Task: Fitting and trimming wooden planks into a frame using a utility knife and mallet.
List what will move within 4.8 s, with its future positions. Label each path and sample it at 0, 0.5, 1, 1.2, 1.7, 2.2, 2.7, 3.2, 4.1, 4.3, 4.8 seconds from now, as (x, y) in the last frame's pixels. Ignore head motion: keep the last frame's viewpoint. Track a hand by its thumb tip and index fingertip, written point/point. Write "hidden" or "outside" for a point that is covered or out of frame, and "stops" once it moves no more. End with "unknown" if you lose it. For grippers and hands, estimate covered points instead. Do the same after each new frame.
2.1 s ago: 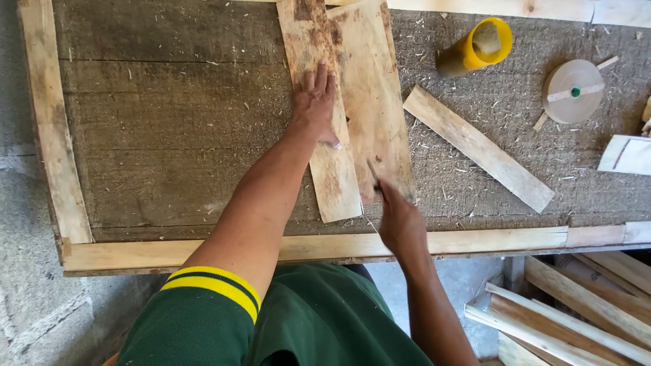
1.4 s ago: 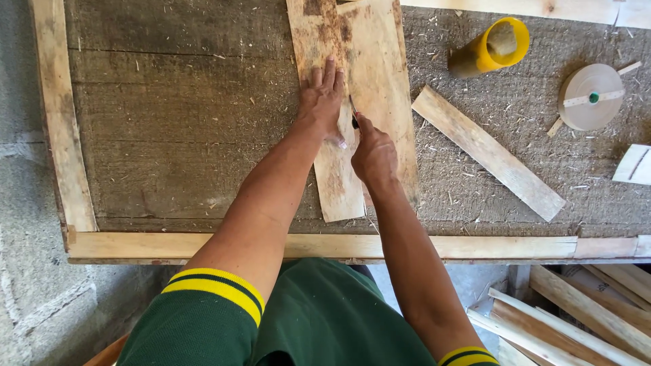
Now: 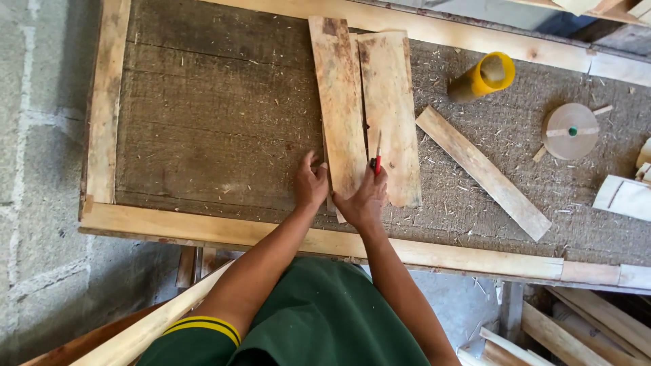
red utility knife: (376, 163) (369, 170) (374, 171) (410, 183) (503, 248) (505, 253) (515, 263) (525, 276) (524, 249) (498, 233) (451, 209)
long stained wooden plank: (341, 112) (338, 115) (341, 126) (351, 108) (535, 136) (539, 138) (551, 153) (576, 164) (572, 165) (531, 129) (440, 120)
thin wood veneer strip: hidden hidden hidden (334, 142) (342, 126) (305, 118) (245, 109) stops
wood veneer strip with ragged end: (391, 118) (391, 118) (391, 118) (391, 118) (391, 118) (391, 118) (391, 118) (392, 115) (379, 109) (375, 107) (355, 107)
left hand: (323, 163)/(312, 149) (329, 167)/(323, 165) (318, 167)/(319, 166) (321, 165)/(320, 161) (342, 165)/(319, 153) (293, 150)/(289, 148) (306, 146)/(304, 147) (398, 185)/(427, 178) unknown
right hand: (338, 193)/(373, 163) (330, 202)/(365, 172) (357, 187)/(362, 178) (392, 200)/(394, 191) (477, 246)/(487, 242) (480, 251)/(489, 247) (490, 256)/(500, 254) (499, 271)/(509, 267) (501, 247)/(510, 243) (477, 235)/(485, 229) (429, 214)/(434, 207)

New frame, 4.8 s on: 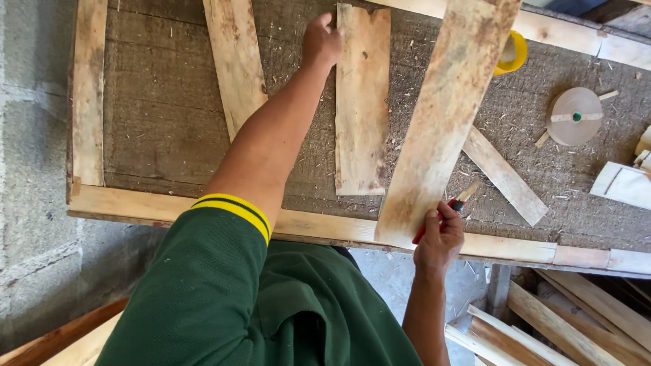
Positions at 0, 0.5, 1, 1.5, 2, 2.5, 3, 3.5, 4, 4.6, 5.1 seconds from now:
red utility knife: (455, 206) (411, 162) (394, 154) (393, 160) (388, 174) stops
long stained wooden plank: (450, 112) (371, 99) (357, 101) stops
wood veneer strip with ragged end: (362, 100) (344, 125) (344, 125) (344, 125) (332, 93) (384, 101) stops
left hand: (339, 30)/(330, 20) (331, 109)/(334, 117) (342, 124)/(335, 114) (340, 121)/(332, 110) (343, 119)/(337, 110) (338, 118)/(332, 109) (337, 117)/(334, 110) (337, 117)/(334, 110) (339, 117)/(336, 116) stops
right hand: (432, 210)/(438, 203) (385, 170)/(394, 159) (375, 165)/(380, 154) (360, 177)/(381, 160) (352, 206)/(379, 172) stops

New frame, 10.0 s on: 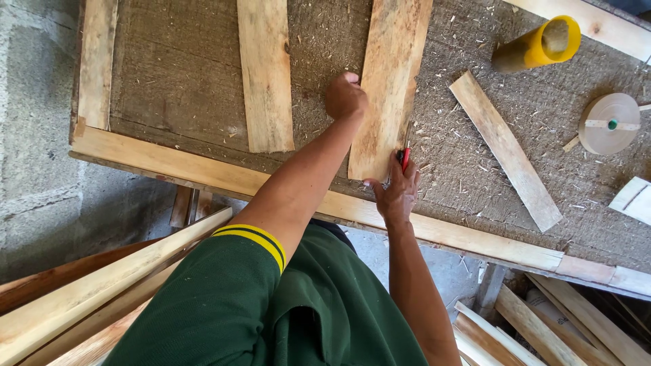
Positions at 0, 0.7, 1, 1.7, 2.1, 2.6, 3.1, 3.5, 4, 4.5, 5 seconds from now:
red utility knife: (404, 158) (404, 157) (404, 157) (404, 152) (406, 151) (428, 135) (427, 19) (425, 4) (425, 7) (423, 26) (419, 51)
long stained wooden plank: (388, 78) (389, 77) (390, 76) (387, 70) (387, 62) (382, 69) (384, 66) (385, 71) (386, 67) (390, 61) (391, 64)
left hand: (352, 90)/(354, 80) (352, 86)/(354, 76) (370, 72)/(388, 56) (384, 82)/(391, 34) (387, 76)/(407, 23) (383, 52)/(402, 24) (386, 68)/(410, 12) (383, 77)/(410, 19) (386, 73)/(411, 17) (389, 85)/(414, 13) (390, 88)/(415, 15)
right hand: (362, 181)/(395, 152) (362, 182)/(395, 152) (363, 182)/(395, 152) (365, 178)/(396, 149) (366, 173)/(398, 144) (414, 148)/(414, 131) (424, 46)/(434, 13) (422, 27)/outside (416, 26)/(428, 1) (426, 40)/(426, 19) (425, 67)/(422, 46)

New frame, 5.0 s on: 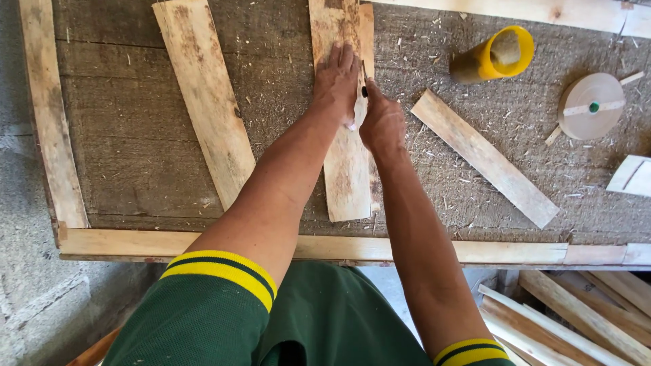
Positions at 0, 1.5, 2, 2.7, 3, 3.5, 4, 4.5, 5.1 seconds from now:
red utility knife: (366, 87) (371, 159) (372, 178) (374, 197) (375, 207) (374, 215) (377, 222) (381, 236) (382, 79)
right hand: (375, 102)/(369, 81) (376, 179)/(373, 156) (378, 199)/(376, 176) (383, 227)/(380, 193) (383, 234)/(380, 205) (387, 246)/(381, 213) (387, 244)/(382, 217) (393, 261)/(385, 231) (385, 93)/(387, 72)

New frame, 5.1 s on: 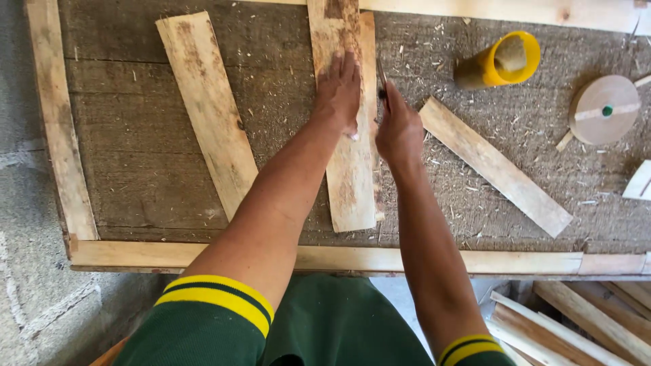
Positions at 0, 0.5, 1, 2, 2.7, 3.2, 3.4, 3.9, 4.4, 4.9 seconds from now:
red utility knife: (384, 89) (364, 41) (366, 43) (369, 88) (374, 164) (385, 116) (371, 48) (363, 36) (365, 65) (373, 137)
right hand: (387, 104)/(389, 83) (368, 58)/(370, 33) (377, 61)/(364, 43) (379, 103)/(372, 80) (379, 176)/(376, 160) (391, 126)/(388, 115) (377, 63)/(374, 46) (369, 58)/(370, 31) (377, 86)/(367, 63) (380, 151)/(375, 134)

